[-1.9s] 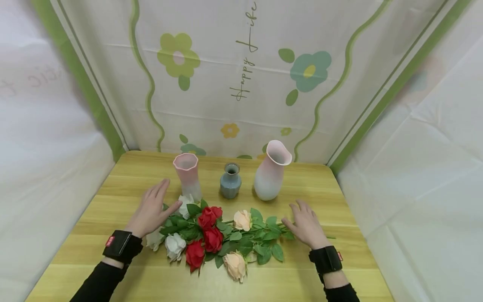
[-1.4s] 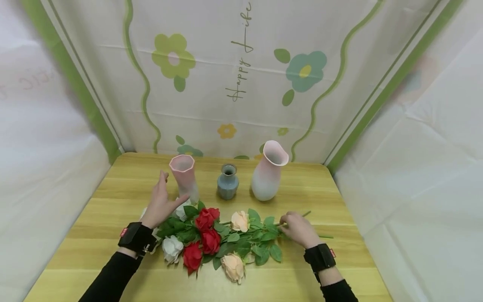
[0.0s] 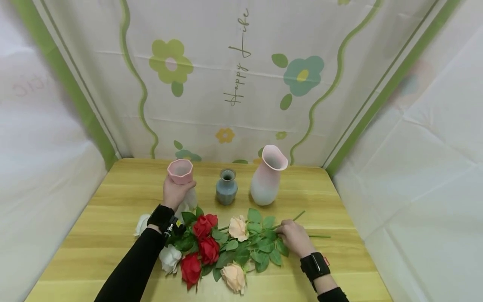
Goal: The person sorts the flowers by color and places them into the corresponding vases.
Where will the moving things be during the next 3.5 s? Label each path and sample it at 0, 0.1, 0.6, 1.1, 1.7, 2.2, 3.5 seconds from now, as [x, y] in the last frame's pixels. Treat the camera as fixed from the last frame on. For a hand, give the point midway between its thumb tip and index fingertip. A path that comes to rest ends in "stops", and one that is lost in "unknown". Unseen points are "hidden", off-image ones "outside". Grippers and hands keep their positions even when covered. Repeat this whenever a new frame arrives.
peach rose: [239, 228] [239, 228] [236, 210] [234, 197] [244, 174] [262, 160] hidden
right hand: [278, 236] [278, 235] [277, 224] [274, 214] [276, 200] [275, 198] unknown

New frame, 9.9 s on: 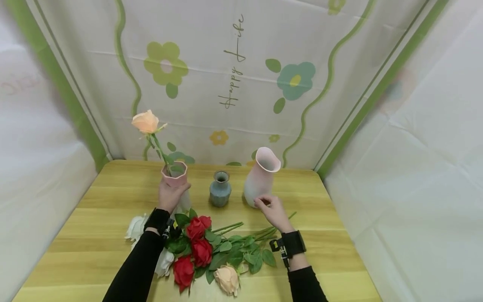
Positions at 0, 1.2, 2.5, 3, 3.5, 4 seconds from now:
peach rose: [227, 279] [227, 279] [230, 272] [232, 275] [236, 267] [229, 245]
right hand: [253, 204] [266, 241] [270, 237] [273, 235] [272, 225] [273, 218]

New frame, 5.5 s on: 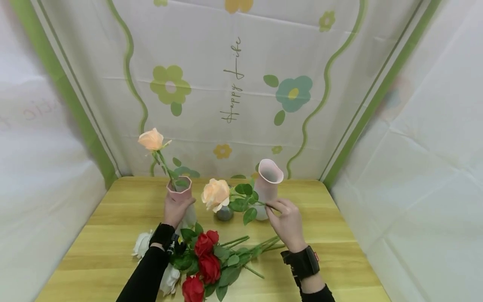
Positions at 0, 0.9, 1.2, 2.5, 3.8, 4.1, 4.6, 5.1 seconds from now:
peach rose: [216, 195] [278, 137] [297, 132] [309, 137] [214, 115] [190, 116] [167, 132] [152, 146]
right hand: [266, 207] [267, 200] [264, 192] [241, 169] [187, 168] [181, 172] [180, 180] [190, 180]

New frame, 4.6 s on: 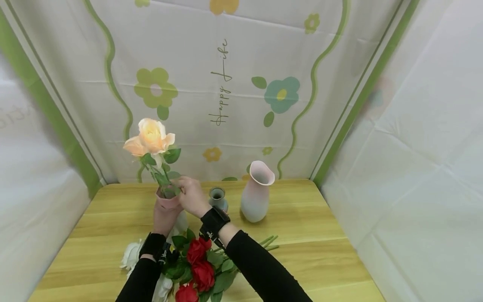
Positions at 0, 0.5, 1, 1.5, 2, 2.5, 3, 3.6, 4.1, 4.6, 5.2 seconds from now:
peach rose: [154, 137] [138, 152] stops
left hand: [175, 193] [173, 195] [171, 195] [169, 195] [170, 195] [170, 193] [170, 201] [199, 211] [209, 200] [214, 198] [219, 202]
right hand: [169, 187] [179, 186] [194, 193] [202, 195] [216, 205] [230, 227] [234, 242] [238, 247] [240, 254] stops

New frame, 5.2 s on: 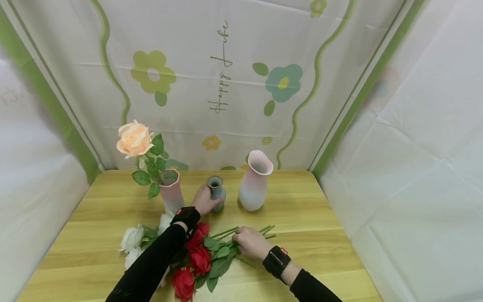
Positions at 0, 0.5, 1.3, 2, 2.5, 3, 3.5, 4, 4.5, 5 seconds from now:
red rose: [200, 260] [200, 260] [203, 262] [214, 247] [222, 217] [231, 191] [263, 167] [290, 164] [300, 171] [302, 173]
right hand: [235, 246] [234, 245] [238, 246] [246, 239] [250, 224] [249, 215] [253, 204] [253, 196] [256, 187] [256, 177]

